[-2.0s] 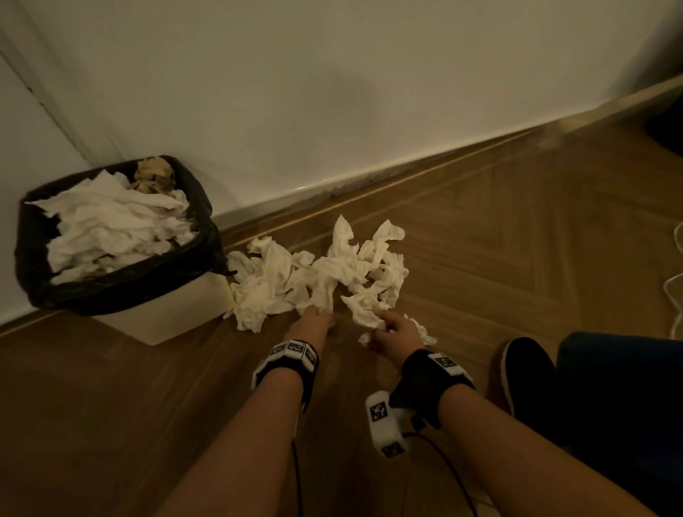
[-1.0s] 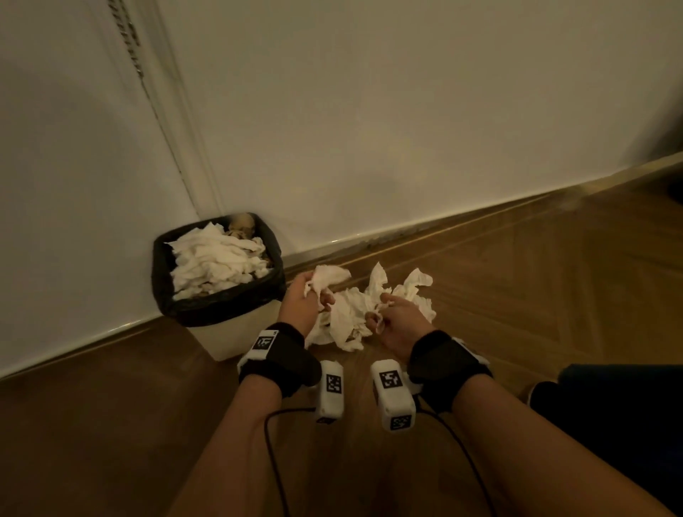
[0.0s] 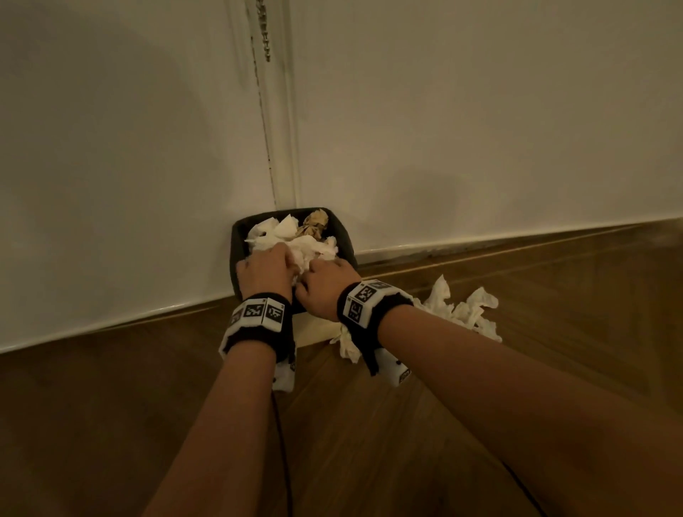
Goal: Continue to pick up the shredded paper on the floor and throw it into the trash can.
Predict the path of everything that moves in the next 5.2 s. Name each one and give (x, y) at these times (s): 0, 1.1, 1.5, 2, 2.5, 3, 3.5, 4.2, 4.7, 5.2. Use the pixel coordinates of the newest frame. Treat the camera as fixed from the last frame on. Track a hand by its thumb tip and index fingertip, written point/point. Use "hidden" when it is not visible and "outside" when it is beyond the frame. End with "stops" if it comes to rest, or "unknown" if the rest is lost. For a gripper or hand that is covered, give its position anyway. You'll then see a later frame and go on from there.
small white tissue wad: (519, 402) (519, 402) (521, 394) (523, 384) (525, 375) (507, 322) (372, 251) hidden hidden hidden
small white tissue scrap: hidden hidden hidden hidden (454, 354) (438, 292) (314, 229) hidden hidden hidden
left hand: (288, 259)/(288, 260) (388, 307)/(384, 280) (448, 377)/(458, 354) (466, 384)/(462, 374) (460, 359)/(458, 345) (438, 293)/(439, 281) (323, 231)/(315, 219) (294, 263)/(287, 284) (341, 272)/(338, 261) (373, 349)/(379, 336)
right hand: (295, 280)/(305, 279) (414, 333)/(414, 309) (483, 394)/(479, 366) (487, 405)/(477, 397) (518, 379)/(516, 363) (505, 323)/(495, 316) (370, 252)/(365, 240) (326, 299)/(315, 277) (380, 293)/(362, 263) (414, 350)/(403, 348)

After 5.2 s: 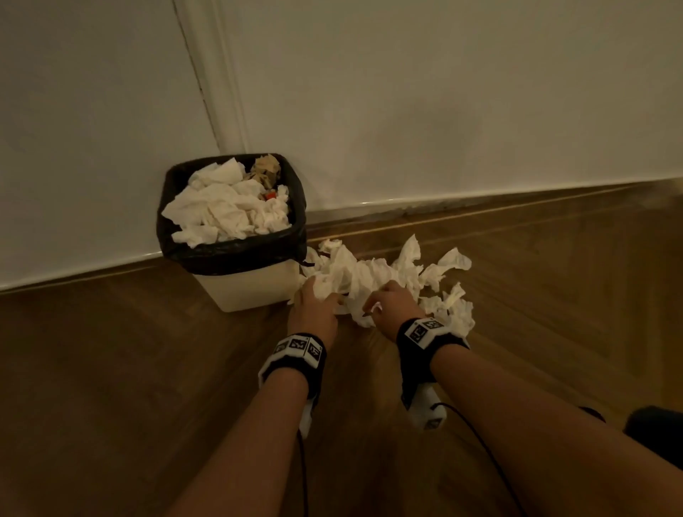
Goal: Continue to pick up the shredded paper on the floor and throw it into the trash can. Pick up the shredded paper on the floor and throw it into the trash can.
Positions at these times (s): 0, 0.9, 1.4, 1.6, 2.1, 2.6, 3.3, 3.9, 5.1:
crumpled white tissue: (326, 286) (323, 298) (325, 287) (346, 273) (337, 127) (256, 64) (255, 40) (199, 95) hidden
small white tissue scrap: hidden (379, 320) (405, 314) (423, 285) (466, 134) (506, 50) (398, 0) (337, 105) hidden
left hand: (330, 310)/(340, 297) (323, 305)/(321, 293) (321, 304)/(319, 295) (344, 232)/(354, 253) (339, 121)/(338, 85) outside (256, 38)/outside (172, 78)/(180, 66) (244, 205)/(238, 202)
right hand: (374, 311)/(364, 309) (374, 299)/(379, 291) (407, 310)/(396, 298) (430, 264)/(404, 269) (484, 119)/(465, 95) (525, 47)/(484, 5) (410, 30)/outside (344, 126)/(318, 110) (266, 225)/(269, 192)

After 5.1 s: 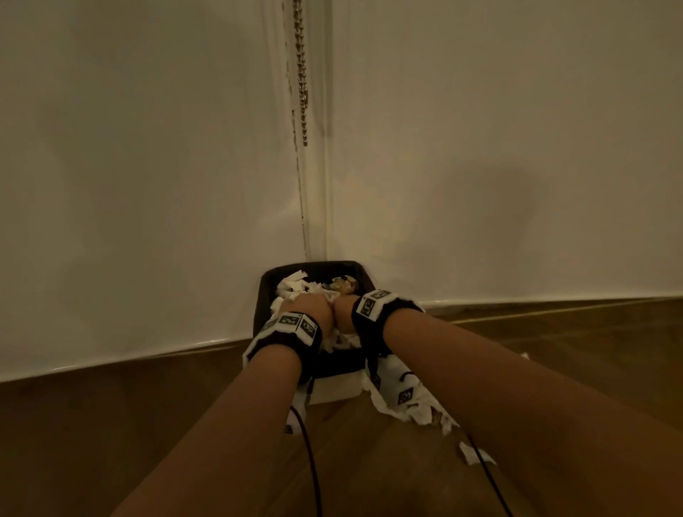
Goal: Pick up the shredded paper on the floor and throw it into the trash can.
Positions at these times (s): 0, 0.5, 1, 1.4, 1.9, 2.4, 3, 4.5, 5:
crumpled white tissue wad: hidden (404, 358) (404, 358) (404, 358) (422, 367) (444, 298) (382, 226) hidden hidden
pointed white tissue piece: (479, 358) (479, 358) (479, 358) (479, 358) (466, 373) (505, 341) (456, 240) hidden hidden
left hand: (324, 309)/(316, 303) (424, 272)/(424, 268) (407, 382)/(415, 377) (404, 395)/(422, 377) (419, 363)/(416, 350) (438, 299)/(442, 284) (369, 217)/(381, 213) unknown
right hand: (343, 332)/(345, 296) (437, 272)/(426, 276) (460, 397)/(439, 394) (462, 389)/(454, 382) (478, 381)/(467, 367) (520, 330)/(524, 332) (476, 244)/(484, 244) unknown

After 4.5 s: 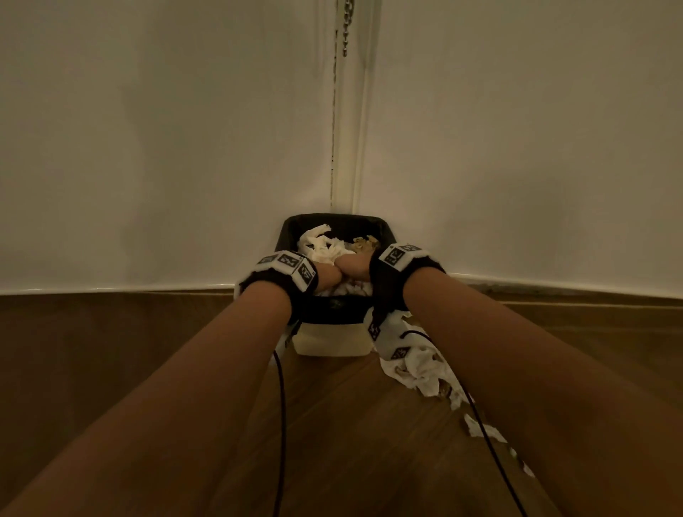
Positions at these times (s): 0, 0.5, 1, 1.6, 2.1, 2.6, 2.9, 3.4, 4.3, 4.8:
torn white tissue piece: hidden hidden hidden hidden hidden (446, 358) (438, 366) (437, 353) (422, 205) (324, 207)
bunch of white tissue shreds: (614, 422) (614, 422) (614, 422) (614, 422) (614, 422) (614, 422) (611, 446) (615, 414) (561, 243) (362, 247)

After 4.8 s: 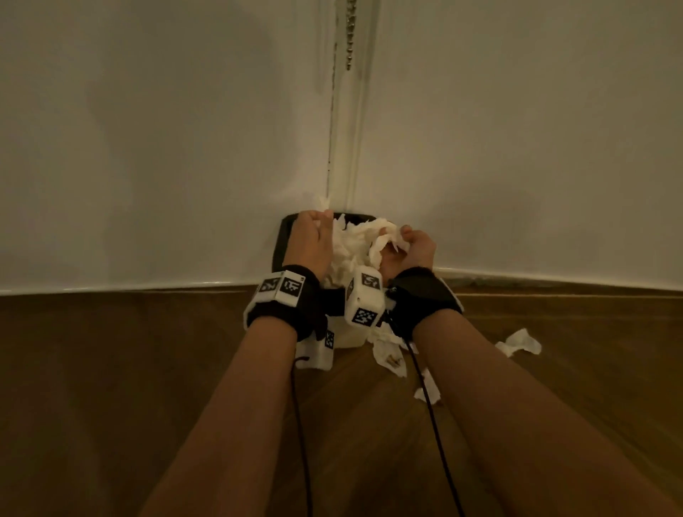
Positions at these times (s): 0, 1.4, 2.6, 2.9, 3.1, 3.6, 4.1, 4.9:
white tissue scraps: (498, 426) (498, 426) (498, 426) (498, 426) (498, 426) (498, 426) (489, 419) (517, 422)
left hand: (325, 209)/(324, 222) (350, 239)/(334, 249) (447, 325)/(450, 320) (442, 391)/(457, 372) (446, 406)/(459, 391) (445, 395)/(442, 390) (449, 394)/(447, 385) (438, 374)/(431, 368)
right hand: (399, 235)/(400, 233) (344, 269)/(359, 258) (470, 332)/(463, 328) (486, 392)/(475, 383) (491, 432)/(469, 397) (486, 469)/(463, 424) (479, 457)/(463, 432) (523, 400)/(498, 409)

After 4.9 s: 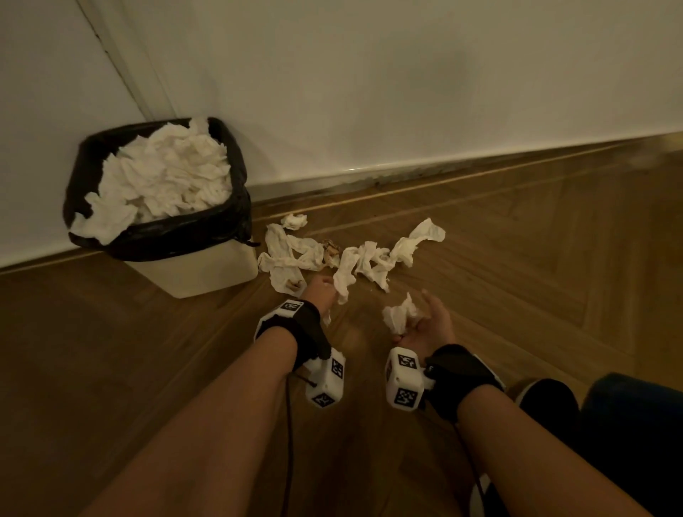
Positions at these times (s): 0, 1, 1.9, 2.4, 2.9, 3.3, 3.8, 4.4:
small white tissue scrap: (328, 313) (280, 159) outside (75, 137) hidden hidden hidden hidden
white tissue scraps: (401, 316) (413, 152) (202, 51) (139, 110) hidden hidden hidden hidden
left hand: (337, 287)/(333, 283) (264, 80)/(291, 115) (5, 60)/outside (66, 140)/(87, 137) (165, 174)/(123, 152) (141, 166)/(122, 158) (176, 70)/(182, 63) (299, 287)/(309, 245)
right hand: (416, 291)/(394, 306) (412, 109)/(401, 136) (206, 77)/(215, 79) (169, 116)/(167, 115) (159, 188)/(162, 157) (133, 149)/(150, 138) (257, 105)/(258, 125) (340, 233)/(336, 232)

